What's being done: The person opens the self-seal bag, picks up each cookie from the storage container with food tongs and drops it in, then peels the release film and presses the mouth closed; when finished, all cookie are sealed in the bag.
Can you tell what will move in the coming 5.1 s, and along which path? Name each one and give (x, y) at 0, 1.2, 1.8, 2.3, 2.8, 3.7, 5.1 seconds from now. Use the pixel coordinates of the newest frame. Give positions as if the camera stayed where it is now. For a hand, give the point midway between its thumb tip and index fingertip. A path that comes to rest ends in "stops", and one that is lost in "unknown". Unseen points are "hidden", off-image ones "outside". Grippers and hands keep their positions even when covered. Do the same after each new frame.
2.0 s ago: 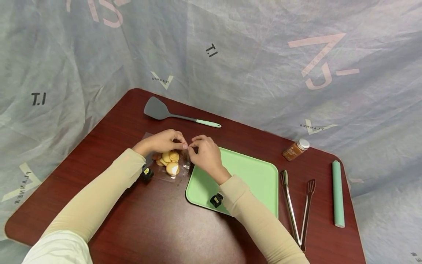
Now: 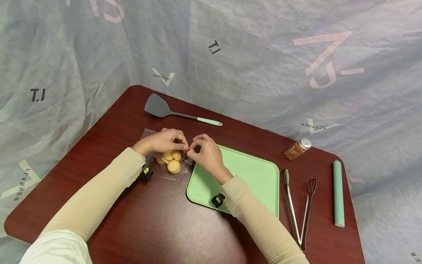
clear plastic bag of cookies: (169, 158) (169, 157) (169, 156) (172, 160) (172, 160) (171, 160) (185, 145)
thin release film strip: hidden (187, 169) (183, 194) (183, 212) (201, 222) (208, 224) (208, 224)
left hand: (189, 148) (187, 143) (186, 141) (188, 142) (187, 143) (186, 143) (184, 119)
right hand: (194, 151) (197, 179) (192, 220) (192, 248) (217, 243) (195, 176) (199, 157)

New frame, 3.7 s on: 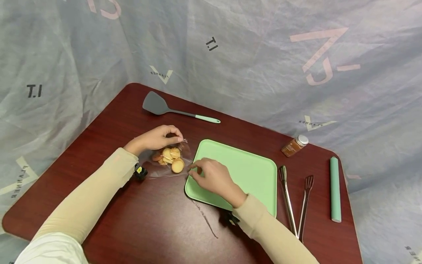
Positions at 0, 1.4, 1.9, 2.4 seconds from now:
clear plastic bag of cookies: (169, 158) (183, 142) (182, 148) (195, 143)
left hand: (184, 140) (182, 116) (198, 131) (194, 109)
right hand: (193, 173) (197, 153) (205, 132) (218, 127)

